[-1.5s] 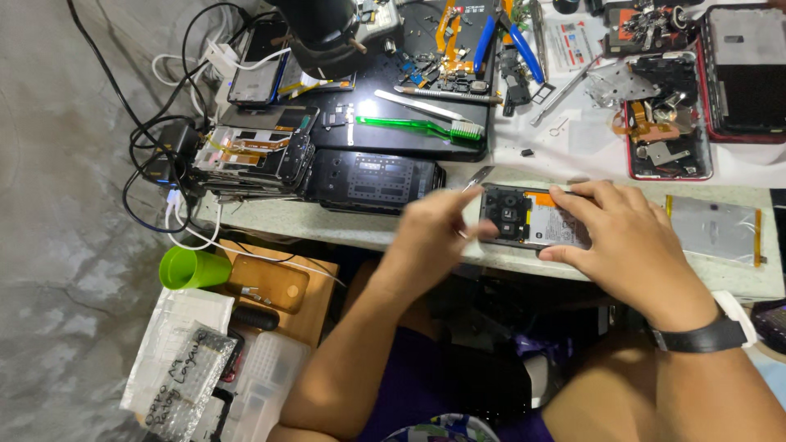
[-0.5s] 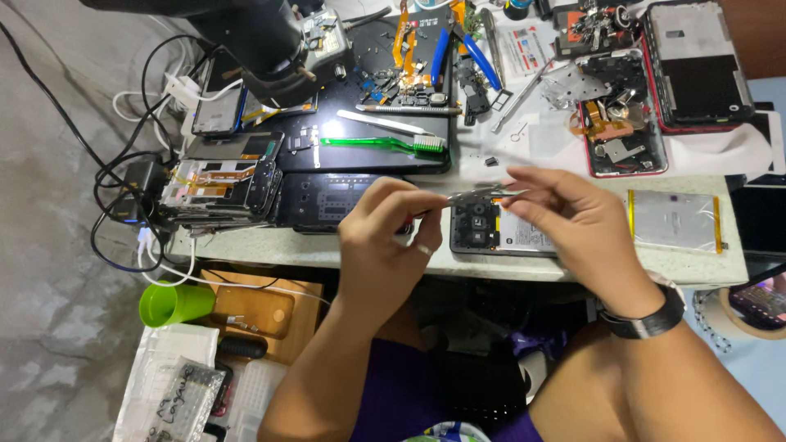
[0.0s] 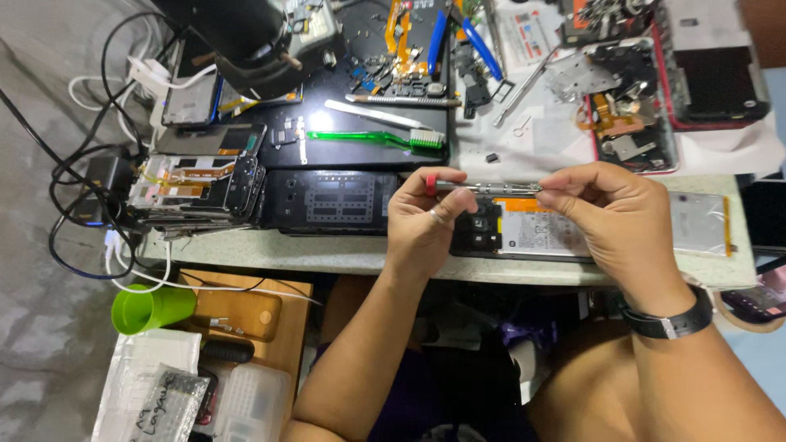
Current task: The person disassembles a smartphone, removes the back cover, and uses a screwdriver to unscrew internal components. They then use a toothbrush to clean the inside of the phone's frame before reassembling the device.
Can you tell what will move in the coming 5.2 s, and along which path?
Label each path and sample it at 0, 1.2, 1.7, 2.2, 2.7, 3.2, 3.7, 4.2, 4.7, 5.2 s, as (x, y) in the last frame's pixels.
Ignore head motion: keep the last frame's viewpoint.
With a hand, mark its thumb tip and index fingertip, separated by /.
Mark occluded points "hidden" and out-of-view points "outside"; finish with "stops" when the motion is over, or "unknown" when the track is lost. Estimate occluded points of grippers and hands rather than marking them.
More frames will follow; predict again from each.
silver precision screwdriver with red cap: (486, 188) (436, 202) (466, 217) (465, 205) (453, 203) (435, 197) (443, 203) (454, 208) (444, 202) (444, 210)
left hand: (465, 194)/(460, 174) (436, 220)/(425, 206) (460, 224)/(455, 212) (450, 210)/(453, 193) (437, 210)/(439, 198) (422, 205)/(420, 191) (425, 212)/(425, 194) (437, 215)/(436, 199) (423, 210)/(421, 196) (429, 220)/(420, 205)
right hand: (547, 196)/(547, 181) (508, 278)/(498, 195) (519, 217)/(519, 203) (525, 211)/(530, 205) (513, 201)/(518, 197) (535, 189)/(539, 183) (514, 209)/(525, 200) (520, 206)/(521, 198) (529, 199)/(530, 197) (541, 186)/(532, 186)

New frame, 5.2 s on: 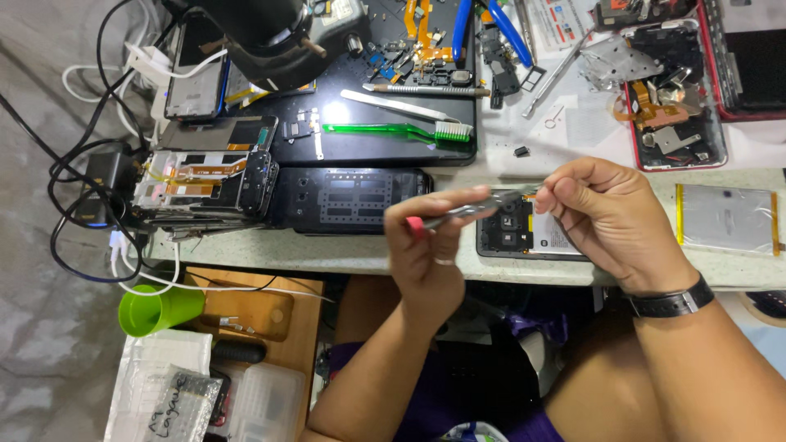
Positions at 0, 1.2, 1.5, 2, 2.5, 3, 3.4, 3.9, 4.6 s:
silver precision screwdriver with red cap: (468, 210) (495, 219) (490, 207) (474, 195) (467, 188) (444, 184) (464, 173) (469, 174) (476, 166)
left hand: (452, 220)/(441, 205) (487, 233)/(475, 216) (480, 221)/(443, 190) (493, 207)/(426, 174) (480, 197)/(411, 161) (456, 191)/(385, 159) (469, 181)/(457, 145) (474, 182)/(471, 142) (492, 169)/(486, 124)
right hand: (565, 181)/(556, 181) (581, 191)/(574, 187) (570, 190)/(564, 185) (547, 191)/(538, 195) (552, 190)/(537, 194) (545, 190)/(528, 181) (491, 255)/(496, 217) stops

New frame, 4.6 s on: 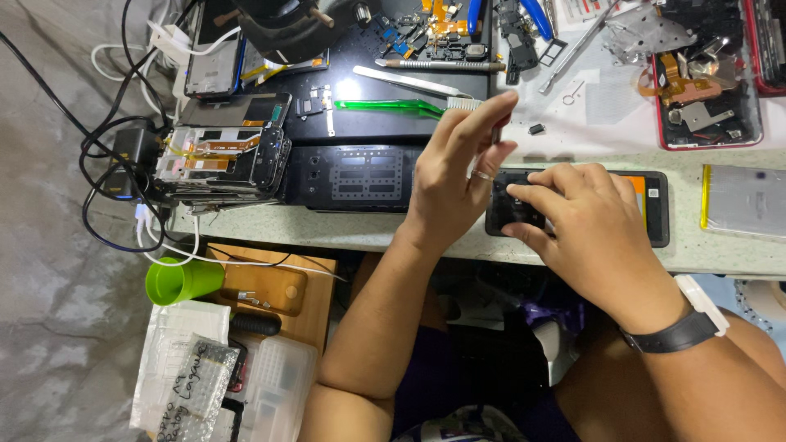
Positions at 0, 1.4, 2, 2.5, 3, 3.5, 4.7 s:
silver precision screwdriver with red cap: (496, 138) (494, 141) (501, 145) (492, 138) (500, 142) (513, 147) (493, 148)
left hand: (513, 142)/(507, 91) (503, 134)/(505, 100) (513, 139)/(513, 102) (500, 134)/(503, 96) (495, 139)/(503, 102) (507, 145)/(525, 108) (509, 137)/(504, 109)

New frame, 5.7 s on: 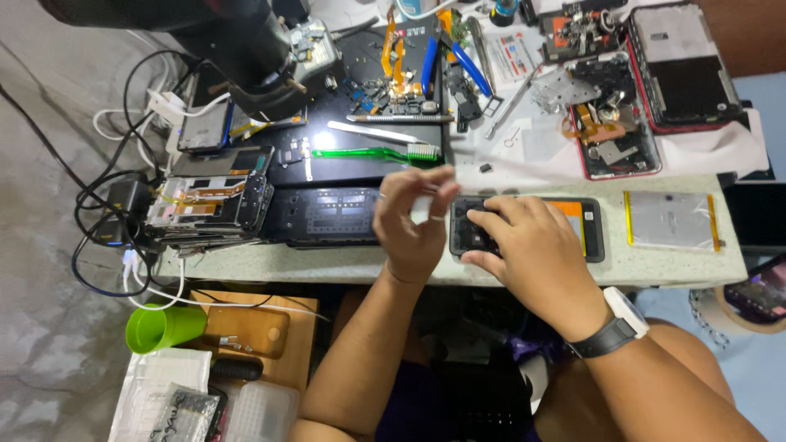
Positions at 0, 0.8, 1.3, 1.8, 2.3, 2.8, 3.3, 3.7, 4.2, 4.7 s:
silver precision screwdriver with red cap: (432, 196) (463, 168) (464, 172) (464, 172) (469, 165) (468, 161) (470, 168) (475, 173) (481, 180) (479, 179)
left hand: (455, 184)/(418, 167) (448, 164)/(411, 153) (457, 167)/(413, 159) (462, 170)/(414, 162) (463, 162)/(415, 156) (448, 155)/(413, 141) (450, 158)/(415, 141) (462, 168)/(418, 157) (477, 176)/(432, 167) (476, 176)/(429, 167)
right hand: (466, 264)/(476, 216) (525, 187)/(532, 170) (517, 189)/(526, 176) (517, 184)/(525, 185) (526, 189)/(536, 182) (591, 158)/(586, 152) (544, 183)/(544, 183) (540, 187)/(544, 182) stops

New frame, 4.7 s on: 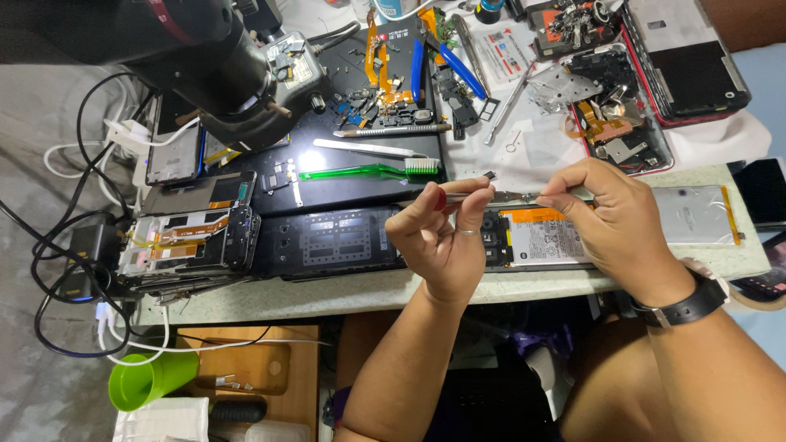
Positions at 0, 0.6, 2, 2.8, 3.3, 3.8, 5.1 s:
silver precision screwdriver with red cap: (486, 196) (487, 179) (484, 183) (482, 184) (487, 188) (489, 189) (462, 185)
left hand: (484, 195)/(435, 191) (499, 189)/(439, 163) (495, 187)/(431, 170) (493, 190)/(429, 175) (499, 192)/(439, 181) (502, 196)/(439, 182) (479, 189)/(428, 175)

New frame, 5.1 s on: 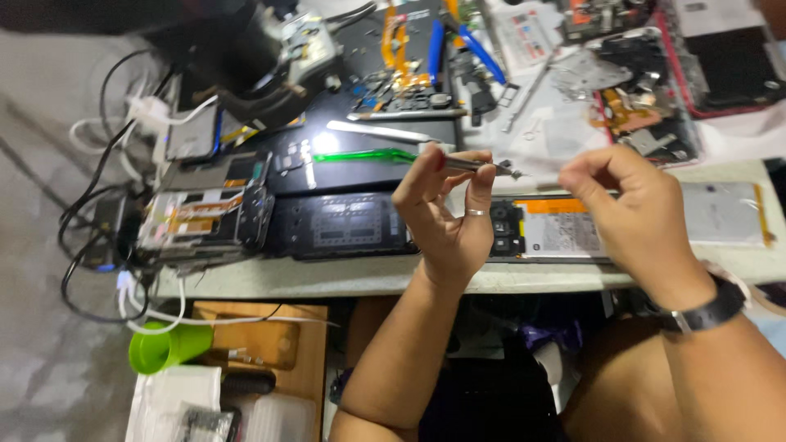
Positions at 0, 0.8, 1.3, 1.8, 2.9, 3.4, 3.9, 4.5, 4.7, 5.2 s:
silver precision screwdriver with red cap: (469, 166) (474, 174) (478, 176) (486, 178) (478, 181) (482, 181) (480, 184) (480, 180) stops
left hand: (487, 171)/(435, 155) (480, 180)/(478, 145) (483, 183)/(486, 145) (498, 191)/(494, 152) (478, 175)/(483, 148) (501, 186)/(487, 149) (475, 176)/(481, 147) (485, 177)/(485, 150) (476, 178)/(471, 143) (485, 174)/(478, 144)
right hand: (565, 177)/(570, 175) (504, 262)/(503, 216) (505, 262)/(504, 216) (503, 264)/(504, 218) (501, 264)/(502, 216) (502, 262)/(501, 215) (491, 212)/(488, 197) stops

